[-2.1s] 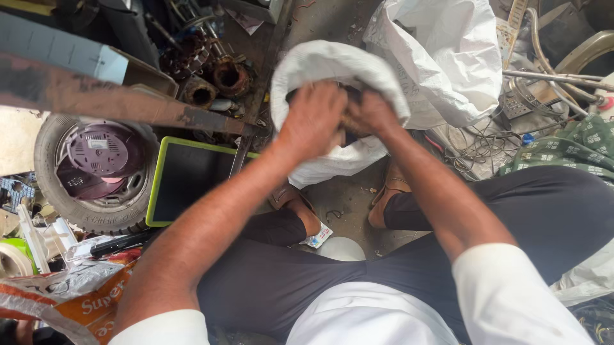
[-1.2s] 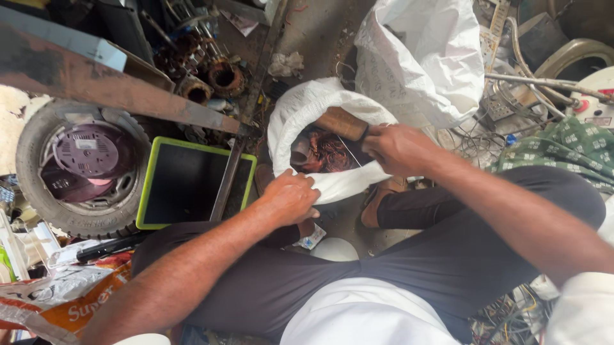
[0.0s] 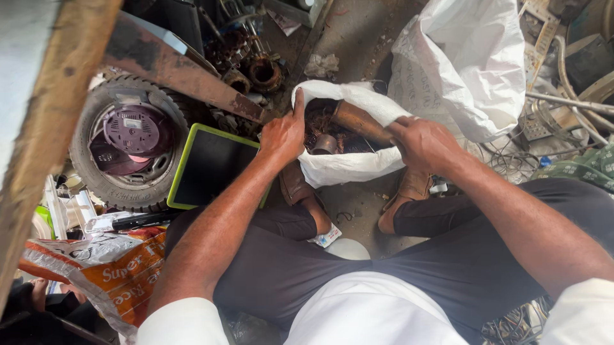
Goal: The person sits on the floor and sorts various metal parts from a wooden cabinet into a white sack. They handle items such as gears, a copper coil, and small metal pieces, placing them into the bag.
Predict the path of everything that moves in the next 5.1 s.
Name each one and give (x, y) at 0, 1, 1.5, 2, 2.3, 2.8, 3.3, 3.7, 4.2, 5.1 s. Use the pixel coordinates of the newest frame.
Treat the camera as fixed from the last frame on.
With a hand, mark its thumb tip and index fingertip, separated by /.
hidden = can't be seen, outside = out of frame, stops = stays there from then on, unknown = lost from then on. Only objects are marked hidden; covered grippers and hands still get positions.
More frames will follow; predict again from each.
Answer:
white sack of copper scrap: (350, 134) (351, 133) (352, 132) (349, 128) (354, 133) (346, 126) (350, 125) (349, 125) (350, 122) (349, 116)
copper cylinder vessel: (363, 124) (354, 116) (448, 93) (483, 119) (346, 120) (350, 108) (358, 113) stops
thin white wire: (371, 148) (371, 148) (371, 148) (371, 148) (371, 148) (379, 126) (385, 108) (428, 127) (423, 124) hidden
left hand: (292, 138)/(292, 87) (294, 129)/(297, 83) (292, 134)/(292, 79) (291, 136)/(297, 80) (291, 137)/(295, 78) (293, 138)/(290, 76) (291, 136)/(290, 76) (289, 132)/(288, 74) (295, 116)/(304, 76) (344, 76)/(340, 54)
right hand: (397, 143)/(388, 130) (358, 138)/(367, 99) (416, 140)/(438, 94) (419, 131)/(453, 103) (348, 145)/(360, 97) (358, 127)/(366, 101) (390, 119)/(397, 119) (457, 117)/(452, 116) (438, 118)/(437, 105) (415, 151)/(423, 152)

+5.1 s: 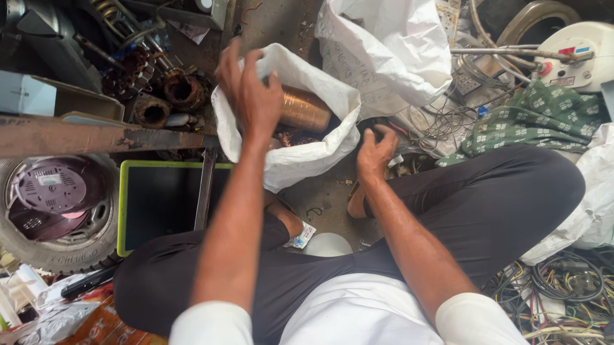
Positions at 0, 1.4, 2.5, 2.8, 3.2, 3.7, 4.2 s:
white sack of copper scrap: (288, 117) (299, 130) (248, 85) (239, 83) (244, 89) (252, 90) (266, 87)
left hand: (271, 77)/(258, 55) (223, 155)/(238, 153) (289, 154)/(287, 111) (288, 152)/(283, 110) (288, 156)/(282, 115) (293, 160)/(285, 119) (285, 134)/(274, 109)
right hand: (368, 132)/(377, 130) (357, 65)/(344, 79) outside outside outside outside (198, 4)/outside

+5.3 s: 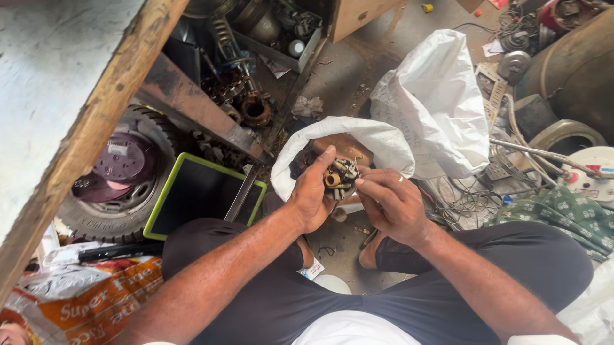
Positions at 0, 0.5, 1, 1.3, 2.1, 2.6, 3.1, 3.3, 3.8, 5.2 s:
small metal bowl with bent handle: (342, 178) (355, 165) (380, 185) (391, 194) (435, 161) (431, 125) (413, 135) (414, 128) (412, 128) (456, 88)
handful of small brass bolts and nuts: (339, 177) (349, 166) (373, 185) (374, 183) (377, 175) (376, 176) (380, 180) (378, 179) (376, 180) (370, 179)
left hand: (329, 146)/(355, 161) (341, 136)/(356, 142) (364, 165)/(378, 171) (380, 176)/(392, 180) (366, 153)/(396, 139) (366, 154)/(396, 141) (369, 157)/(398, 146) (367, 156)/(397, 145) (365, 158)/(394, 147) (360, 158)/(386, 145)
right hand: (362, 192)/(360, 180) (377, 161)/(379, 139) (400, 188)/(404, 178) (403, 200)/(407, 184) (441, 151)/(425, 139) (452, 138)/(439, 146) (440, 145)/(430, 141) (447, 149)/(436, 144) (445, 153)/(442, 140) (474, 118)/(478, 105)

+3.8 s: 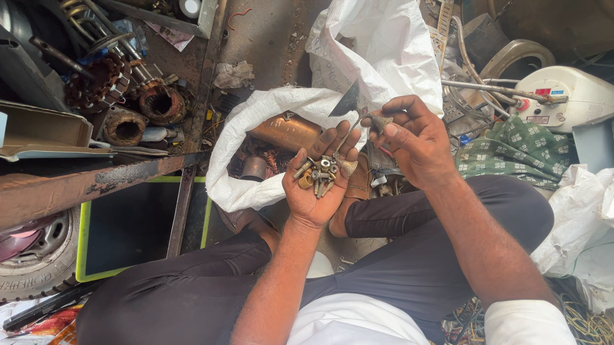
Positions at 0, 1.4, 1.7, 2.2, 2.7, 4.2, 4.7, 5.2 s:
copper cylinder vessel: (286, 132) (286, 132) (286, 132) (286, 132) (286, 132) (307, 133) (300, 128) (301, 127)
small metal bowl with bent handle: (349, 102) (394, 32) (393, 11) hidden hidden hidden hidden hidden
handful of small brass bolts and nuts: (319, 173) (313, 172) (315, 171) (342, 158) hidden hidden hidden hidden
left hand: (301, 150)/(332, 129) (296, 150)/(324, 127) (299, 151)/(325, 129) (334, 134)/(347, 141) (339, 33)/(348, 35) (296, 132)/(295, 122) (294, 124)/(283, 102) (296, 127)/(284, 101)
right hand: (392, 128)/(387, 109) (421, 69)/(423, 50) (409, 35)/(416, 19) (383, 135)/(368, 105) (368, 144)/(354, 125) (307, 91)/(295, 83) (309, 109)/(298, 100) (304, 103)/(294, 100)

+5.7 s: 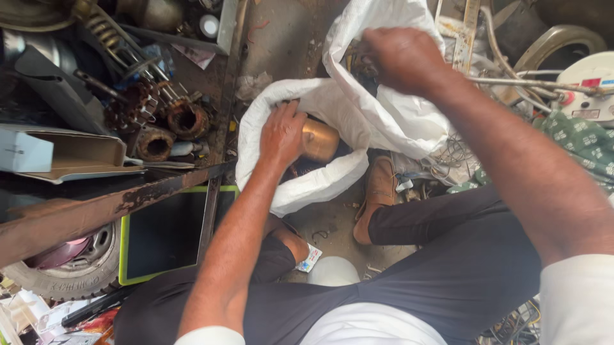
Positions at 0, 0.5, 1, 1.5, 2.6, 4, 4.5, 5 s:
white sack of copper scrap: (302, 146) (302, 146) (312, 163) (317, 148) (329, 155) (370, 103) stops
white sack of brass scrap: (386, 81) (392, 75) (357, 85) (385, 64) (385, 64) (364, 41) (471, 43) (456, 51)
off-white perforated panel frame: (459, 38) (459, 38) (459, 38) (460, 37) outside hidden hidden hidden
left hand: (310, 135)/(303, 114) (278, 157)/(251, 143) (305, 165)/(287, 151) (311, 163)/(297, 146) (298, 150)/(283, 145) (352, 12)/(354, 15) outside (400, 9)/outside
right hand: (372, 61)/(368, 47) (419, 84)/(461, 62) (318, 142)/(339, 91) (434, 84)/(430, 74) outside (441, 21)/(437, 10) (594, 8)/outside (510, 64)/(545, 53)

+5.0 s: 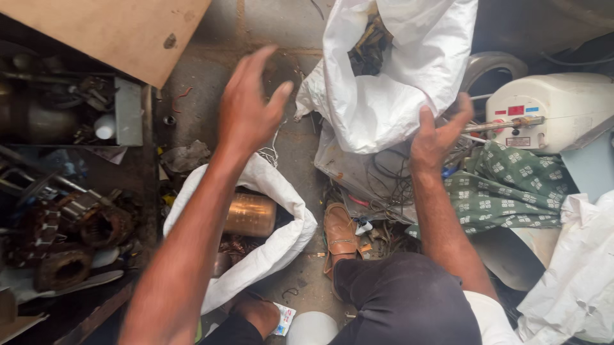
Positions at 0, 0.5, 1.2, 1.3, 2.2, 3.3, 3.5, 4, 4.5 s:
white sack of copper scrap: (245, 228) (239, 230) (208, 157) (211, 131) (245, 109) (222, 87) stops
white sack of brass scrap: (393, 67) (398, 45) stops
left hand: (286, 88)/(270, 49) (208, 265)/(181, 266) (144, 218)/(154, 197) (146, 186)/(150, 167) (142, 191)/(111, 173) outside/(60, 332) (70, 339)/(73, 324) (68, 338)/(79, 321) (52, 337)/(63, 324)
right hand: (427, 108)/(461, 88) (275, 197)/(293, 166) (255, 72)/(251, 79) (256, 50)/(251, 54) (314, 152)/(309, 149) (115, 173)/(105, 165) (75, 163)/(63, 147) (69, 171)/(61, 153) (38, 121)/(17, 112)

